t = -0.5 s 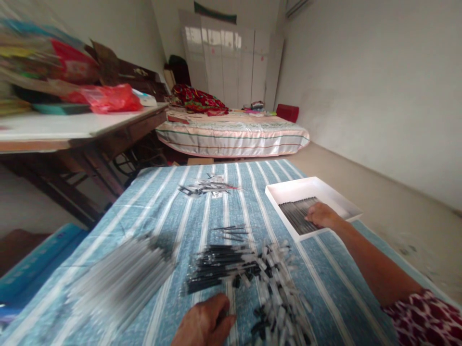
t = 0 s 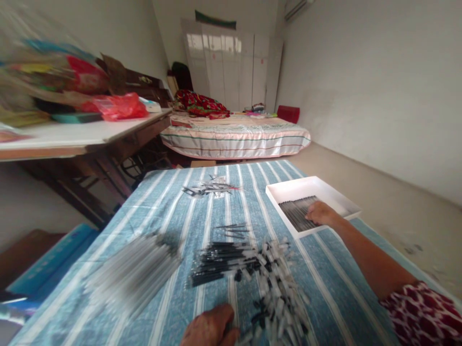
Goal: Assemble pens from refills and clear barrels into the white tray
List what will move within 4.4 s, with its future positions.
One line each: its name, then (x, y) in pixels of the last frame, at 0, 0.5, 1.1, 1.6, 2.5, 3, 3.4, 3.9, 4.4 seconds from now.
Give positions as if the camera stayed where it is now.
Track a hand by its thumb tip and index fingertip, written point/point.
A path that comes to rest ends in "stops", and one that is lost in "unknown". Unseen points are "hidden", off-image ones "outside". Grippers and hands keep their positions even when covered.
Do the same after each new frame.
clear pen barrel: hidden hidden hidden hidden (171, 277) (201, 263) (185, 255) (205, 289) (208, 294)
black pen refill: hidden hidden hidden hidden hidden hidden (242, 266) (248, 249) (244, 257)
right hand: (306, 217)/(309, 222) (308, 215)/(312, 219) (270, 270)/(275, 279) (254, 284)/(256, 288) (252, 286)/(258, 292) (246, 271)/(248, 279) (245, 272)/(247, 281) (257, 247)/(254, 247) (256, 249)/(253, 249)

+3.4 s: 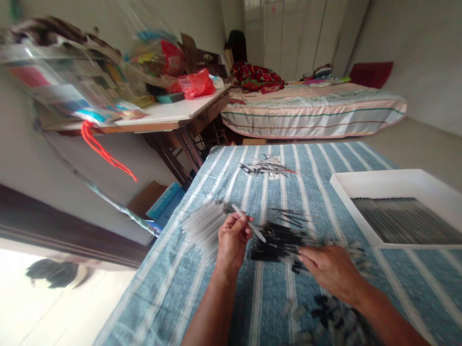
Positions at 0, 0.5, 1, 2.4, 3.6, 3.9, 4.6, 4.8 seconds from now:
clear pen barrel: (249, 223) (268, 259) (269, 263) (279, 259) (282, 272) stops
black pen refill: (297, 247) (308, 234) (303, 241) hidden hidden hidden hidden hidden
left hand: (248, 217)/(244, 217) (277, 256)/(281, 254) (281, 263)/(286, 262) (290, 253)/(289, 251) (297, 276)/(299, 273) (296, 276)/(300, 274) stops
right hand: (302, 255)/(301, 263) (321, 237)/(315, 234) (320, 238)/(314, 236) (312, 261)/(309, 266) (311, 259)/(312, 261) (312, 261)/(312, 261) (313, 262)/(313, 261) (310, 262)/(308, 258)

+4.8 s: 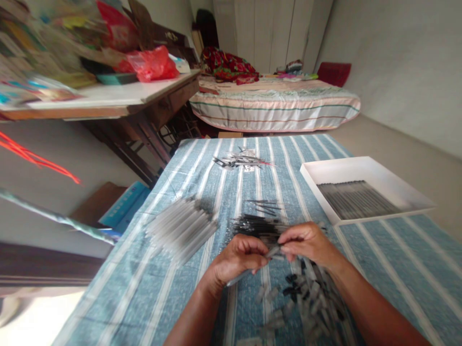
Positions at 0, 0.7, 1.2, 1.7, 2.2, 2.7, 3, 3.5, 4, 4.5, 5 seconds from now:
clear pen barrel: (253, 266) (255, 266) (255, 265) (256, 266) (264, 253) (246, 232) (246, 232) (250, 234) (247, 226) (336, 185) (358, 195)
translucent pen cap: hidden hidden hidden hidden hidden (279, 258) (269, 254) (263, 249) (261, 238) hidden hidden
small black pen end plug: (279, 245) (279, 244) (279, 244) (279, 247) (277, 233) (231, 209) (226, 209) (232, 210) (230, 209) (319, 168) hidden
left hand: (268, 265)/(271, 265) (271, 264)/(271, 264) (273, 264)/(270, 263) (276, 267)/(270, 263) (269, 256)/(262, 259) (250, 223)/(246, 230) (247, 221)/(243, 226) (254, 225)/(250, 231) (256, 223)/(254, 229) (264, 243)/(261, 251) (254, 250)/(256, 258)
right hand: (280, 250)/(279, 246) (278, 244)/(284, 255) (278, 243)/(281, 250) (276, 242)/(286, 256) (278, 229)/(286, 250) (277, 262)/(284, 267) (268, 261)/(275, 262) (264, 254)/(271, 260) (262, 242)/(262, 251) (342, 192)/(343, 201) (350, 199)/(350, 205)

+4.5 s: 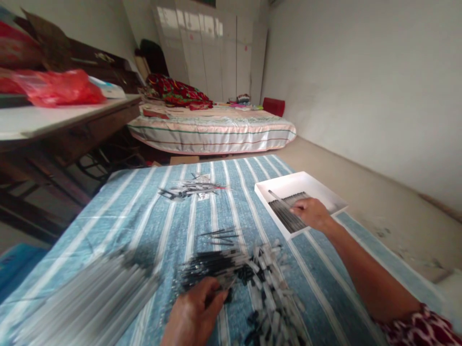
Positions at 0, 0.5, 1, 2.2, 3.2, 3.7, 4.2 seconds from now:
clear pen barrel: (286, 205) (305, 210) (309, 210) hidden hidden hidden hidden
clear pen barrel: hidden hidden hidden (114, 311) (187, 314) (199, 317) (196, 309)
black pen refill: hidden hidden hidden (241, 276) (238, 267) (231, 281) hidden
left hand: (223, 292)/(220, 304) (213, 306)/(217, 316) (215, 310)/(217, 320) (133, 315)/(140, 315) (205, 304)/(207, 307) (221, 302)/(221, 304) (208, 296)/(213, 277)
right hand: (291, 211)/(294, 219) (300, 214)/(302, 219) (303, 213)/(308, 220) (247, 257)/(251, 271) (254, 248)/(251, 254) (235, 290)/(228, 274) (237, 300)/(234, 311)

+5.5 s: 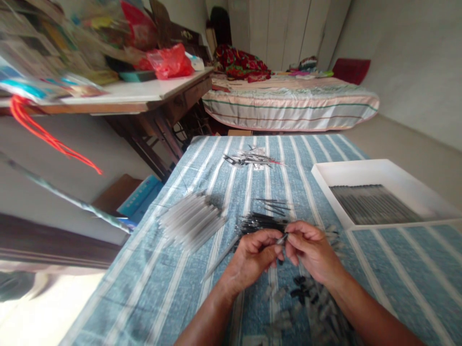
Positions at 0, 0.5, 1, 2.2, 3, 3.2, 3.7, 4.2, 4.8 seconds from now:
clear pen barrel: (260, 254) (259, 254) (262, 252) (265, 253) (267, 252) (269, 248) (270, 249) (258, 235) (255, 234)
translucent pen cap: hidden hidden hidden hidden hidden hidden hidden (281, 293) (274, 264)
small black pen end plug: (285, 236) (283, 238) (285, 241) (284, 246) (285, 243) (285, 236) (286, 236) (259, 214) (237, 208)
left hand: (285, 249)/(288, 246) (284, 248)/(288, 247) (286, 252)/(290, 254) (283, 257)/(284, 258) (282, 257)/(284, 258) (282, 254)/(288, 257) (278, 256)/(278, 260) (263, 230)/(258, 237) (255, 220)/(249, 223)
right hand: (289, 237)/(287, 235) (286, 239)/(284, 237) (290, 245)/(283, 243) (284, 245)/(292, 257) (284, 243)/(294, 256) (285, 237)/(298, 255) (285, 237)/(300, 257) (283, 303)/(285, 302) (275, 267)/(278, 276)

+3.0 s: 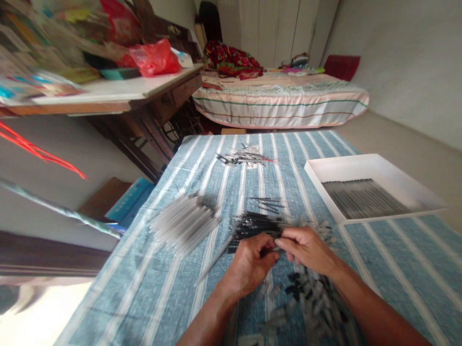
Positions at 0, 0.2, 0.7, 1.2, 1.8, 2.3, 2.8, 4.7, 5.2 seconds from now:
clear pen barrel: (261, 252) (263, 247) (264, 248) (251, 235) (248, 235) (248, 235) (250, 235) (364, 193) (365, 192)
translucent pen cap: hidden hidden hidden (276, 292) (268, 263) (266, 261) (266, 254) hidden hidden
small black pen end plug: (279, 242) (279, 235) (279, 235) (252, 214) (230, 209) (228, 209) (230, 211) hidden hidden
left hand: (276, 256)/(278, 257) (275, 254)/(281, 256) (272, 255)/(272, 260) (257, 230)/(251, 237) (248, 221)/(242, 224) (247, 221)/(243, 224) (249, 221)/(246, 226) unknown
right hand: (278, 242)/(288, 255) (279, 236)/(292, 253) (278, 236)/(294, 255) (278, 301)/(280, 300) (269, 267)/(272, 275) (267, 264)/(269, 270) (266, 257)/(269, 263) (357, 199)/(360, 201) (356, 199)/(362, 203)

